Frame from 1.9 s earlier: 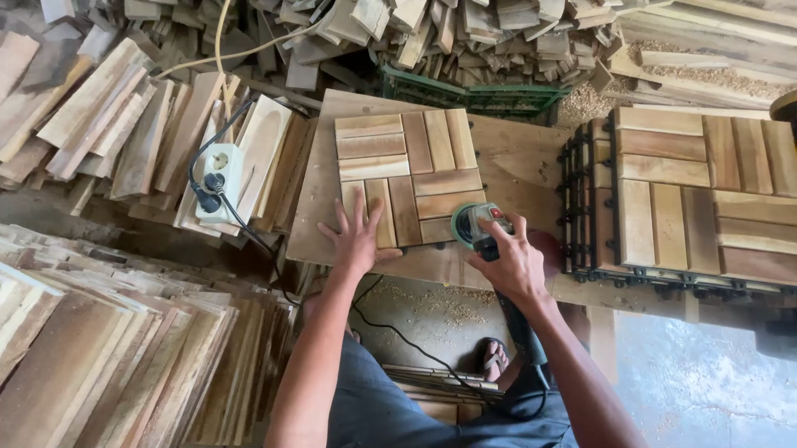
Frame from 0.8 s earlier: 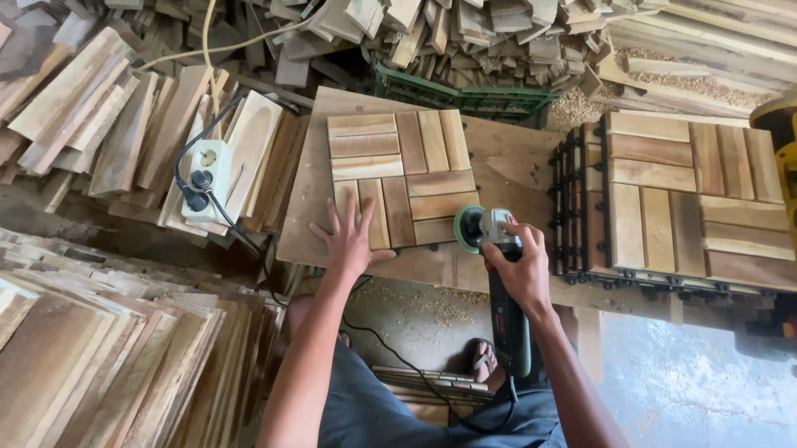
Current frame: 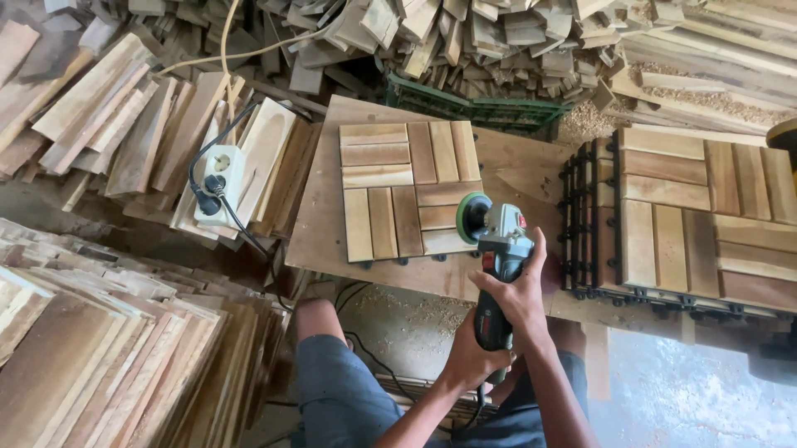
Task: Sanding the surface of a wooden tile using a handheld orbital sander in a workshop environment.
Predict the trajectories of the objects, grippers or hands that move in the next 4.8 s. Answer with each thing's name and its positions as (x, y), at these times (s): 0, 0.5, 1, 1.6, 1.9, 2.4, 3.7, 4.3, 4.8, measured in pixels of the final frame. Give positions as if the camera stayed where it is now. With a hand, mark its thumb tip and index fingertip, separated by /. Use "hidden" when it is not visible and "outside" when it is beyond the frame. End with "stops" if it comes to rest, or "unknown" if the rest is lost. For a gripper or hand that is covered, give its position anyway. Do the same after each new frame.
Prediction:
corded handheld sander with green disc: (496, 264) (471, 259) (465, 246) (464, 258) (457, 263) (520, 262) (482, 273) (520, 268) (470, 249)
left hand: (511, 357)/(503, 322) (513, 347)/(500, 313) (515, 325)/(490, 291) (488, 348)/(461, 307) (396, 265)/(385, 217) (399, 266)/(376, 197) stops
right hand: (474, 275)/(536, 229) (448, 281)/(474, 263) (448, 262)/(475, 240) (449, 282)/(473, 255) (442, 285)/(469, 256) (502, 279)/(531, 258) (462, 293)/(491, 266) (498, 281)/(537, 250) (449, 267)/(486, 226)

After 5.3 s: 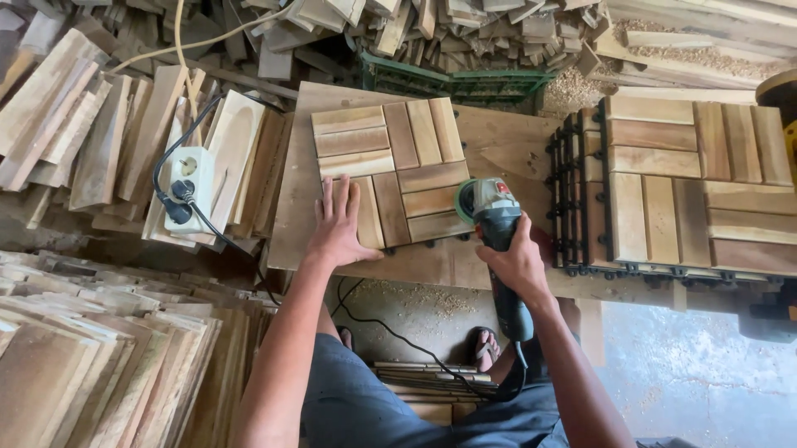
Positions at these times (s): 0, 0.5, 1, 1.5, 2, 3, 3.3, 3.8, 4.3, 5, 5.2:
corded handheld sander with green disc: (499, 236) (453, 232) (493, 229) (449, 227) (502, 223) (501, 229) (450, 234) (502, 235) (447, 249) (466, 255) (471, 256)
right hand: (478, 251)/(515, 214) (433, 251)/(469, 209) (470, 244)/(508, 210) (429, 246)/(465, 207) (480, 237)/(518, 203) (479, 245)/(518, 211) (433, 255)/(467, 213) (479, 252)/(519, 219) (429, 274)/(463, 227) (449, 280)/(482, 235) (452, 278)/(487, 232)

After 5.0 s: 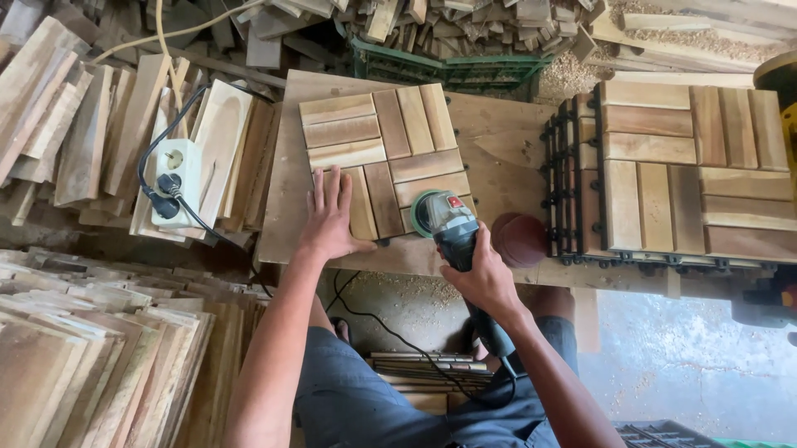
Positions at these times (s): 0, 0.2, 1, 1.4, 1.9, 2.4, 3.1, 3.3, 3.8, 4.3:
corded handheld sander with green disc: (460, 246) (465, 247) (494, 240) (509, 235) (480, 236) (440, 238) (500, 235) (472, 243) (435, 242) (490, 230)
right hand: (442, 272)/(476, 225) (446, 270)/(481, 222) (474, 262)/(512, 221) (487, 253)/(526, 218) (461, 259)/(499, 218) (429, 267)/(459, 215) (486, 257)/(512, 198) (463, 268)/(480, 208) (430, 268)/(436, 208) (479, 245)/(497, 191)

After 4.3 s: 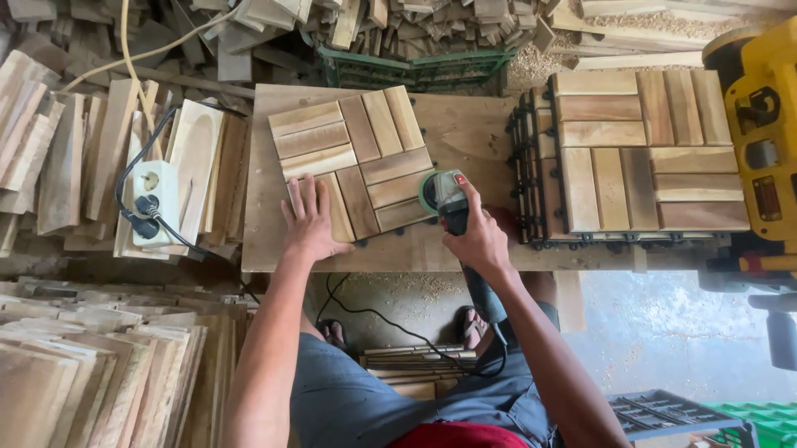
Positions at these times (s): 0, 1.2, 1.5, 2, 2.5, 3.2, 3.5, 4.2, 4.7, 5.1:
corded handheld sander with green disc: (457, 221) (444, 210) (458, 203) (432, 207) (446, 203) (429, 199) (447, 197) (393, 206) (436, 198) (458, 199)
right hand: (448, 237)/(461, 184) (434, 227)/(437, 177) (448, 218)/(456, 166) (423, 224)/(427, 171) (436, 215)/(443, 165) (422, 215)/(427, 164) (436, 207)/(443, 159) (388, 227)/(386, 173) (427, 213)/(432, 162) (446, 208)/(456, 160)

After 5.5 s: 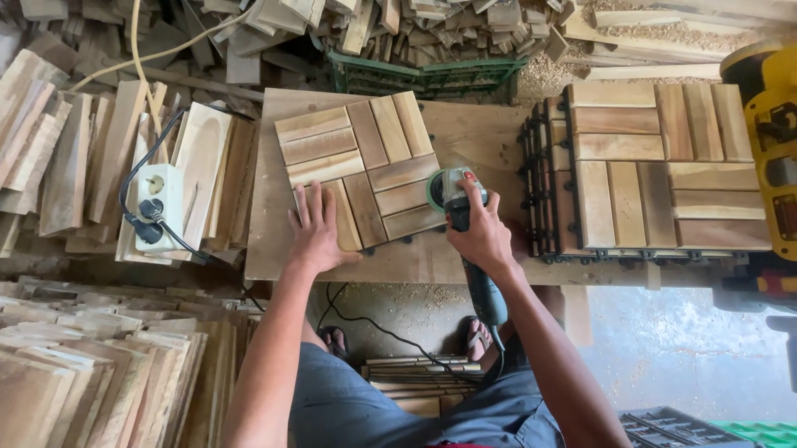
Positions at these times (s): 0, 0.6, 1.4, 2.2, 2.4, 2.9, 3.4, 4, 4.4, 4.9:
corded handheld sander with green disc: (463, 219) (462, 219) (417, 224) (448, 218) (461, 216) (472, 210) (424, 223) (464, 215) (440, 219) (407, 222)
right hand: (451, 232)/(460, 183) (449, 231)/(458, 182) (410, 245)/(411, 191) (436, 230)/(442, 184) (448, 228)/(455, 181) (461, 223)/(470, 174) (416, 237)/(418, 191) (452, 227)/(460, 180) (430, 234)/(434, 184) (399, 234)/(399, 186)

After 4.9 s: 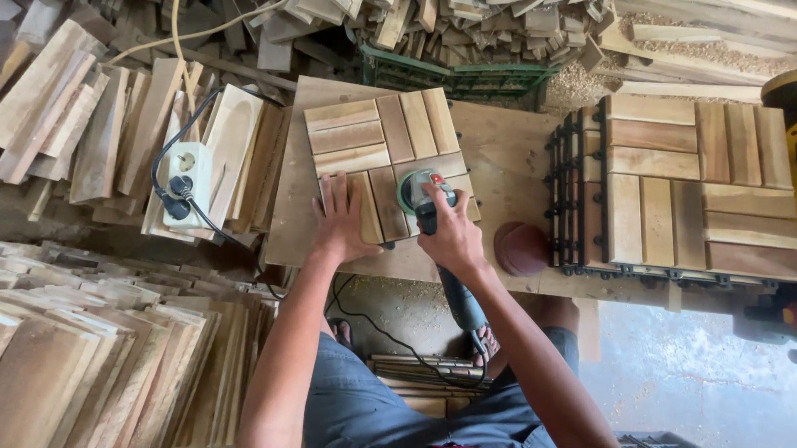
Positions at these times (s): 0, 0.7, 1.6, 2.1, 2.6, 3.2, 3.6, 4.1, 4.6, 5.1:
corded handheld sander with green disc: (431, 221) (427, 222) (455, 214) (476, 213) (489, 209) (451, 218) (422, 222) (474, 224) (504, 220) (497, 220)
right hand: (421, 233)/(426, 186) (417, 236)/(419, 185) (442, 224)/(450, 178) (463, 222)/(474, 174) (476, 218)/(490, 173) (441, 231)/(449, 183) (413, 239)/(414, 190) (461, 234)/(470, 189) (492, 226)/(503, 185) (481, 228)/(494, 184)

